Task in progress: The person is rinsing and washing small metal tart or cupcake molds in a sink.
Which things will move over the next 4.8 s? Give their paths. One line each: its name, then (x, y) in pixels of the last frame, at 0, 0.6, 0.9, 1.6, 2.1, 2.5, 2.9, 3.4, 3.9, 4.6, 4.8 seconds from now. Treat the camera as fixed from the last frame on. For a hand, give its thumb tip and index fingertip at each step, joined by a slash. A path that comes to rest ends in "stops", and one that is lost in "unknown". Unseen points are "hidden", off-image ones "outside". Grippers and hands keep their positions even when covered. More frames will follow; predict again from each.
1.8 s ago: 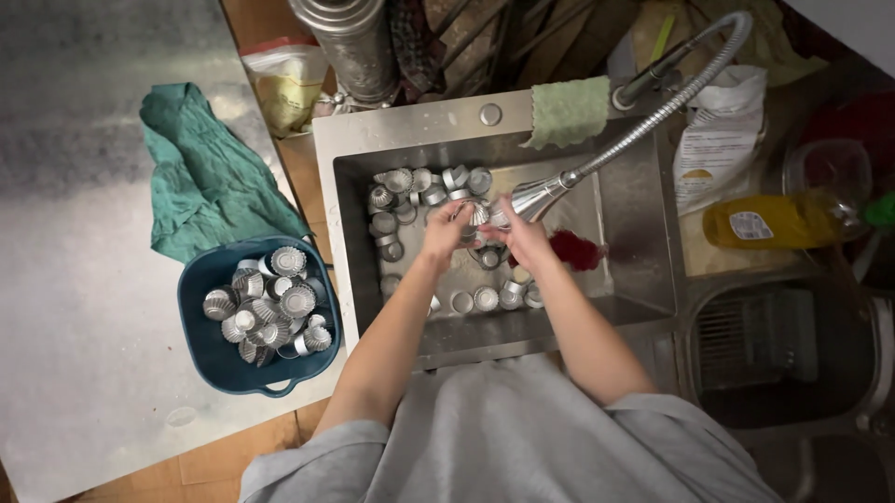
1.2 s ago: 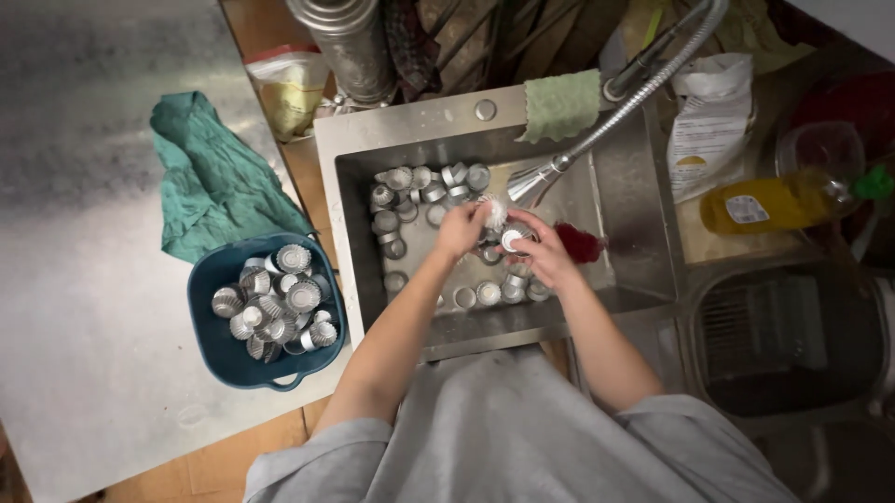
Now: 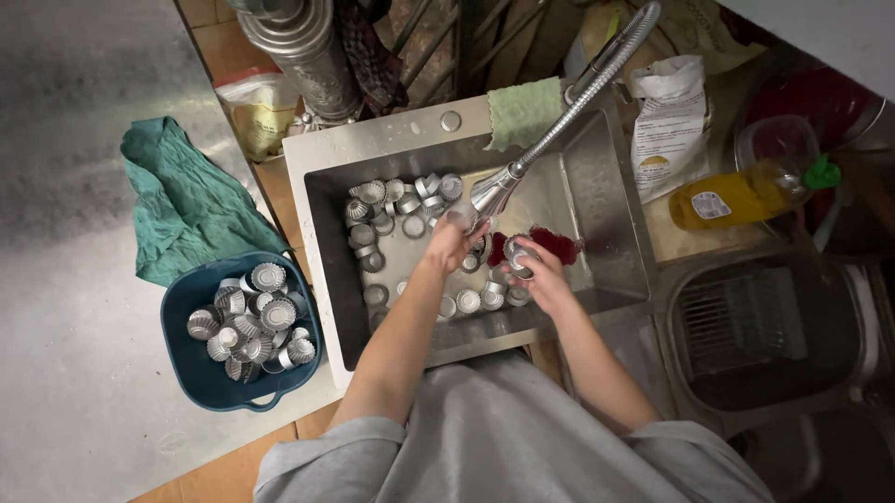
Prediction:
round metal tart ring: (463, 219) (459, 220) (455, 214) (415, 224) (453, 216) (446, 229) (363, 291) (196, 333) hidden hidden hidden
fluted metal tart mold: (519, 258) (527, 259) (503, 250) (463, 228) (481, 253) (486, 270) (405, 285) (246, 342) hidden hidden hidden
left hand: (470, 214)/(473, 203) (461, 218)/(455, 205) (453, 212)/(450, 206) (420, 220)/(420, 211) (450, 209)/(445, 202) (449, 226)/(455, 223) (354, 290)/(358, 271) (261, 355)/(244, 327) (323, 308)/(319, 296) (314, 298)/(314, 289) (363, 270)/(359, 259)
right hand: (519, 256)/(514, 238) (527, 260)/(523, 243) (503, 248)/(497, 229) (462, 220)/(455, 215) (479, 237)/(477, 230) (486, 252)/(472, 251) (397, 293)/(395, 278) (347, 285)/(345, 267) (372, 307)/(384, 259) (387, 304)/(386, 298) (413, 249)/(409, 247)

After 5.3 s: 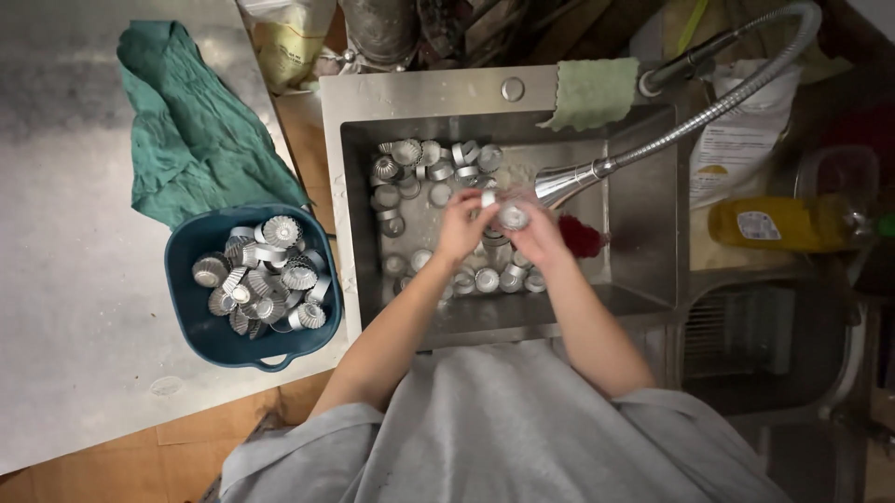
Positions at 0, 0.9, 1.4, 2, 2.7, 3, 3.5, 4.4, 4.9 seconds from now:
smooth metal tart ring: (488, 200) (500, 218) (514, 197) (496, 201) (424, 253) (273, 286) (250, 249) stops
fluted metal tart mold: (513, 215) (524, 211) (540, 218) (526, 216) (471, 252) (315, 259) hidden hidden hidden
small round metal mold: hidden hidden hidden hidden hidden hidden (376, 259) (438, 218) (486, 233)
small silver metal mold: hidden hidden hidden hidden hidden hidden (448, 259) (493, 191) (491, 205)
left hand: (497, 210)/(493, 205) (513, 220)/(515, 217) (502, 179)/(512, 185) (501, 198)/(496, 177) (424, 272)/(418, 240) (312, 303)/(289, 270) (409, 273)/(394, 249) (438, 201)/(448, 204) (485, 224)/(491, 231)
right hand: (514, 201)/(508, 190) (525, 202)/(523, 193) (552, 197)/(539, 186) (531, 203)/(526, 197) (444, 262)/(458, 239) (322, 293)/(324, 229) (439, 278)/(453, 242) (487, 183)/(486, 181) (500, 193)/(497, 191)

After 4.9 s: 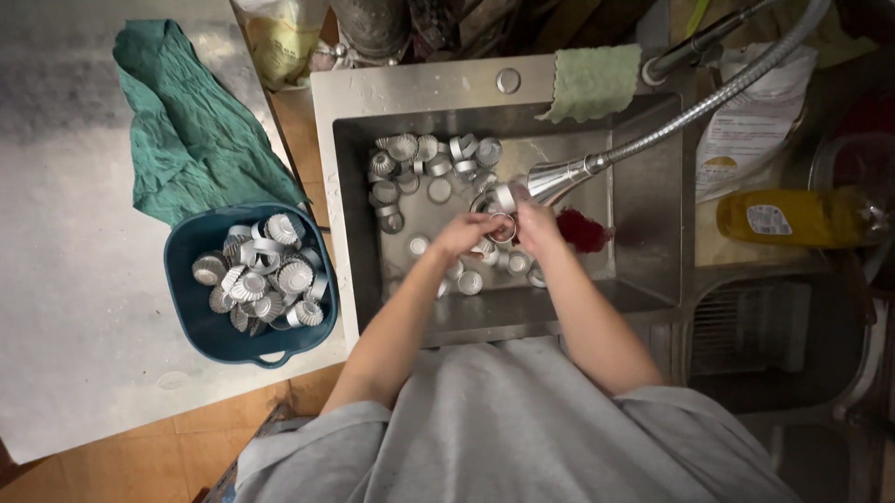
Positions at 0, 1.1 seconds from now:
small round metal mold: (501, 228) (488, 201)
right hand: (514, 186)/(510, 184) (502, 202)/(500, 198)

